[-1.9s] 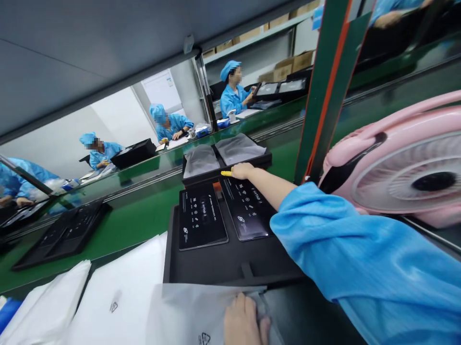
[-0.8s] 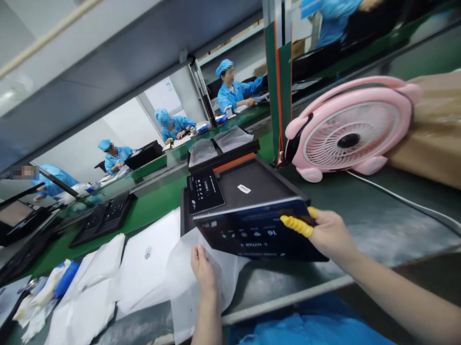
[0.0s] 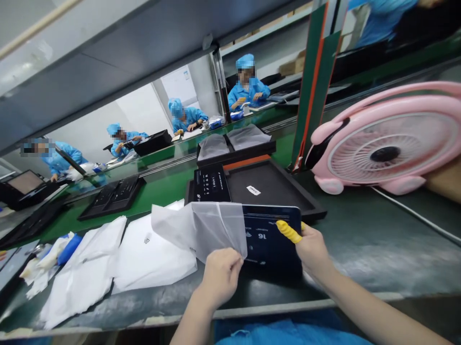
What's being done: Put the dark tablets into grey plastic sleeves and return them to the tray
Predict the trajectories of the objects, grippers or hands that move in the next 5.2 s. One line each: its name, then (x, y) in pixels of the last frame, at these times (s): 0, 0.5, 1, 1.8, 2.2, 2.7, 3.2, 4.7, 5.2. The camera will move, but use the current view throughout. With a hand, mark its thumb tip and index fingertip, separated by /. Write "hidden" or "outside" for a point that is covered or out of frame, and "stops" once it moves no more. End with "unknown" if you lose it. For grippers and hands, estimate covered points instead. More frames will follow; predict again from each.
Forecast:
dark tablet: (249, 240) (244, 237) (239, 233) (223, 231) (233, 190) (266, 189) stops
dark tablet: (212, 186) (212, 186) (212, 186) (212, 186) (212, 186) (212, 186) (212, 186) hidden (216, 177)
grey plastic sleeve: (202, 230) (235, 253) (248, 232) (236, 223) (238, 186) (263, 191) (268, 190) stops
left hand: (237, 256)/(241, 271) (285, 262)/(290, 262) (206, 230)/(204, 234) (192, 220)/(196, 221) (213, 179)/(216, 183) (243, 189)/(240, 180) (231, 247)/(240, 256) (176, 222)/(176, 225) (170, 220)/(172, 223)

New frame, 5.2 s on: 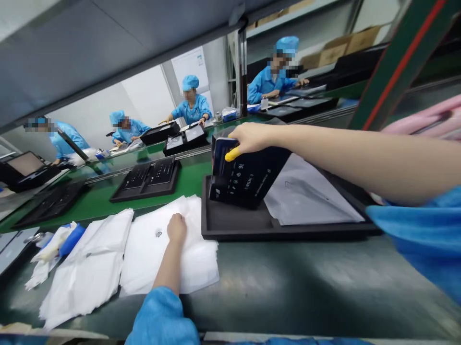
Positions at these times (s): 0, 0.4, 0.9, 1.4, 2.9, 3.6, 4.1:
dark tablet: (246, 173) (304, 193) (323, 227) (280, 261) (232, 228) (238, 158) (240, 128)
grey plastic sleeve: (167, 244) (185, 241) (220, 282) (225, 266) (233, 235) (238, 157) (240, 128)
left hand: (182, 218)/(184, 221) (182, 220)/(182, 228) (242, 249)/(237, 259) (214, 232)/(206, 244) (245, 219)/(233, 213) unknown
right hand: (221, 151)/(235, 148) (377, 172)/(371, 173) (448, 245)/(438, 223) (365, 288)/(356, 279) (284, 209)/(276, 208) (296, 250)/(287, 263) (301, 310)/(304, 302)

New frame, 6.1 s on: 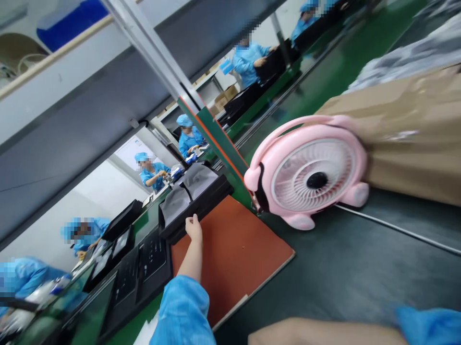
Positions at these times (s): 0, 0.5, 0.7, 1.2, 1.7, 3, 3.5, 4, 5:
dark tablet: (153, 255) (153, 255) (153, 255) (146, 266) (197, 259) (212, 271) stops
dark tablet: (127, 277) (127, 277) (127, 277) (124, 285) (163, 285) (180, 292) stops
black tray: (138, 278) (138, 278) (135, 281) (133, 288) (179, 293) (208, 292) (222, 291) (219, 295) (219, 295)
left hand: (193, 216)/(194, 221) (177, 240)/(172, 242) (172, 250)/(163, 256) (145, 293)/(144, 301) (216, 294)/(215, 305) outside outside outside outside

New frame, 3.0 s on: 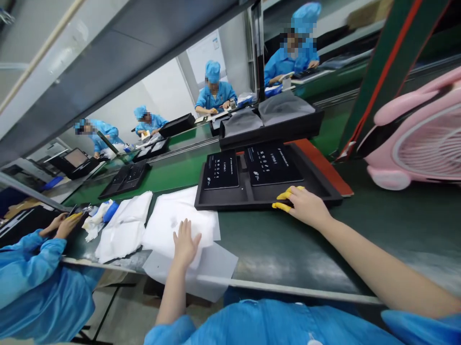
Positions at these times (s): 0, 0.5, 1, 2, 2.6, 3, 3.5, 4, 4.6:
dark tablet: (272, 164) (272, 164) (272, 164) (272, 164) (280, 168) (298, 155) (391, 206) (315, 223) (268, 228)
grey plastic sleeve: (184, 230) (178, 223) (178, 218) (247, 247) (244, 245) (242, 244) (243, 252) (237, 244) (226, 230)
black tray: (259, 178) (275, 179) stops
left hand: (198, 235)/(191, 223) (188, 206)/(181, 202) (202, 221)/(201, 222) (291, 242)/(288, 240) unknown
right hand: (276, 201)/(280, 199) (305, 200)/(305, 197) (302, 204)/(303, 202) (295, 171)/(293, 168) (260, 142)/(264, 139) (273, 126)/(283, 122) (459, 205)/outside (349, 229)/(352, 221) (289, 227)/(288, 222)

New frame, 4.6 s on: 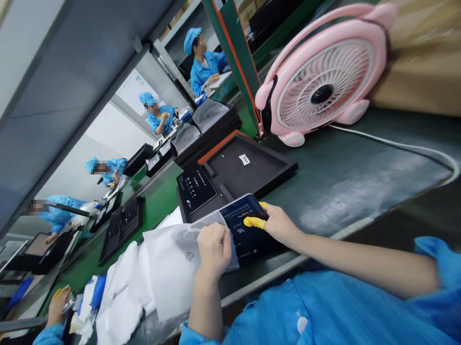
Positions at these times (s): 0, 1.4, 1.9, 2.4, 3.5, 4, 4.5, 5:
dark tablet: (227, 235) (210, 208) (213, 171) (244, 166) stops
dark tablet: (196, 189) (196, 189) (196, 189) (196, 189) (196, 189) (208, 191) (190, 190) (223, 186)
grey plastic sleeve: (186, 264) (221, 205) (221, 163) (255, 154) (240, 167) stops
grey plastic sleeve: (160, 258) (160, 258) (160, 258) (160, 258) (160, 258) (163, 254) (161, 260) (187, 265)
left hand: (226, 231)/(228, 248) (192, 205)/(188, 204) (196, 170)/(197, 172) (221, 167)/(218, 168) (176, 234)/(175, 236) (169, 239)/(173, 239) (164, 240)/(168, 240) (216, 238)/(219, 244)
right hand: (243, 223)/(245, 216) (234, 172)/(232, 163) (253, 178)/(247, 176) (249, 198)/(243, 198) (205, 182)/(201, 181) (185, 173)/(189, 172) (168, 186)/(172, 173) (235, 174)/(239, 166)

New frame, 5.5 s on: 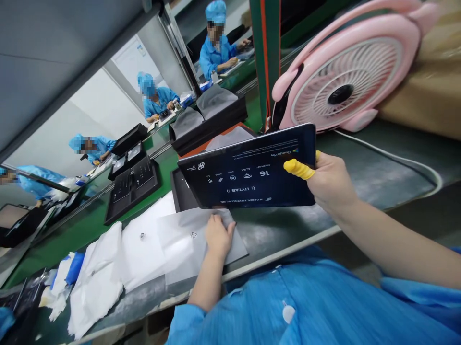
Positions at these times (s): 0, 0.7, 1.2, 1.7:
dark tablet: (250, 172) (234, 205) (216, 217) (195, 216)
grey plastic sleeve: (198, 241) (199, 268) (165, 255) (196, 220)
left hand: (231, 222)/(225, 223) (188, 222)/(190, 230) (203, 231)/(206, 241) (224, 208)/(226, 213)
right hand: (280, 167)/(286, 161) (264, 206)/(263, 201) (235, 206)/(237, 204) (213, 204)/(220, 209)

